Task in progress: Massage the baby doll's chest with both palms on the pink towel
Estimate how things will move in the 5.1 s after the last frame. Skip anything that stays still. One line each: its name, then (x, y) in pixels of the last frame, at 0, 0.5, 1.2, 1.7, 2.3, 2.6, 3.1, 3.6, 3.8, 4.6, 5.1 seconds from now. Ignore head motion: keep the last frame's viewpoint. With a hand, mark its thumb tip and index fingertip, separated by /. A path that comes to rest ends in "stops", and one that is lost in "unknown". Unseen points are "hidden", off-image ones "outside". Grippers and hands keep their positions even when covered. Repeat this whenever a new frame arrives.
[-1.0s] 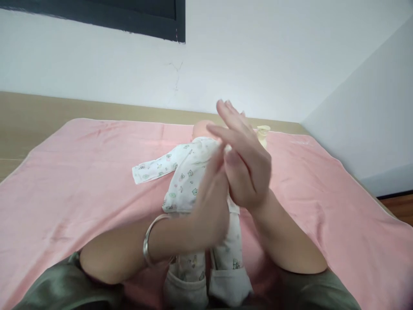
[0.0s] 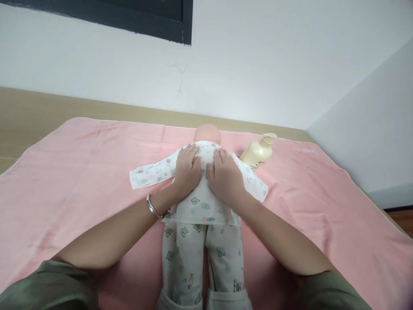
left hand: (197, 157)/(200, 148) (195, 157)/(199, 147) (195, 158)/(198, 147) (197, 158)/(198, 148) (206, 164)/(203, 151) (201, 156)/(202, 156) (200, 155)/(202, 158) (201, 156)/(201, 164) (200, 156)/(199, 165) (207, 163)/(206, 166) (202, 155)/(202, 157)
right hand: (208, 166)/(212, 150) (210, 159)/(212, 145) (200, 179)/(201, 158) (204, 173)/(207, 155) (212, 160)/(215, 148) (206, 169)/(206, 154) (204, 173)/(203, 154) (208, 166)/(211, 151) (208, 163)/(209, 151) (215, 154)/(215, 155) (208, 162)/(208, 155)

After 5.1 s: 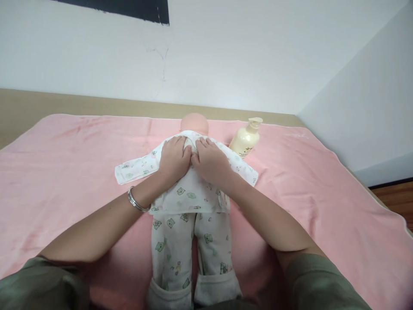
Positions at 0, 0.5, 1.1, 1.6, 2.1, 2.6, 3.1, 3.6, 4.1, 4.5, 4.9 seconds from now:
left hand: (187, 145)/(189, 147) (188, 148)/(190, 148) (190, 150)/(191, 153) (187, 146)/(188, 152) (186, 143)/(186, 150) (185, 144)/(185, 150) (188, 148)/(190, 151) (187, 146)/(187, 137) (187, 146)/(188, 138) (189, 150)/(192, 151) (186, 146)/(187, 150)
right hand: (194, 152)/(195, 145) (193, 149)/(198, 134) (198, 148)/(199, 142) (196, 151)/(198, 142) (193, 157)/(195, 142) (194, 156)/(196, 143) (200, 149)/(199, 144) (198, 146)/(199, 136) (198, 147)/(200, 135) (198, 147)/(199, 136) (195, 162)/(191, 149)

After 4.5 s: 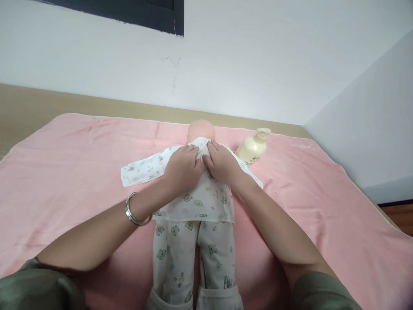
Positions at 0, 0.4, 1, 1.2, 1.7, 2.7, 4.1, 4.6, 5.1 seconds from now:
left hand: (197, 156)/(199, 157) (193, 151)/(194, 156) (195, 152)/(195, 154) (198, 156)/(199, 148) (198, 157)/(198, 153) (194, 154)/(194, 159) (193, 155)/(196, 147) stops
right hand: (205, 153)/(207, 142) (202, 169)/(198, 155) (202, 158)/(204, 145) (205, 154)/(205, 142) (205, 152)/(205, 148) (202, 161)/(205, 150) (211, 151)/(208, 140) (205, 156)/(198, 143) (201, 156)/(195, 143)

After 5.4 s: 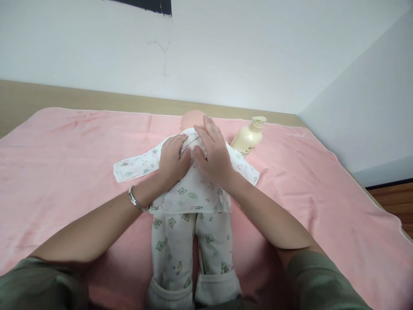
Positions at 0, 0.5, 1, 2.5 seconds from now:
left hand: (187, 146)/(190, 139) (187, 143)/(186, 133) (234, 123)/(234, 126) (101, 56)/(151, 55)
right hand: (197, 146)/(191, 128) (188, 171)/(187, 146) (260, 133)/(242, 116) (240, 111)/(247, 121)

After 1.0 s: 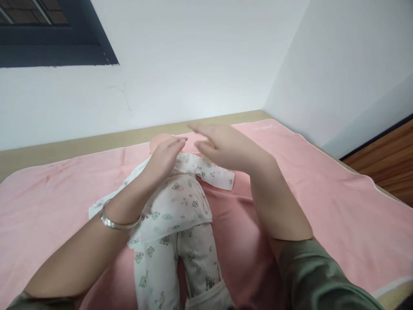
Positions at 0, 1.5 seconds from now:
left hand: (183, 139)/(189, 140) (24, 127)/(76, 111)
right hand: (201, 142)/(187, 132) (190, 126)/(204, 131)

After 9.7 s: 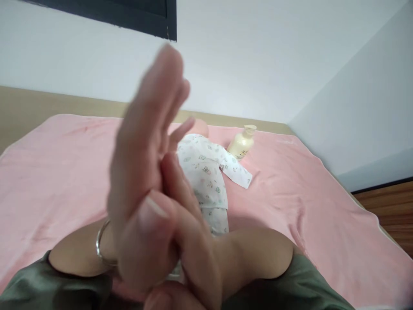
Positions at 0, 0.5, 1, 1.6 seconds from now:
baby doll in white patterned pajamas: hidden hidden (189, 183) (199, 180)

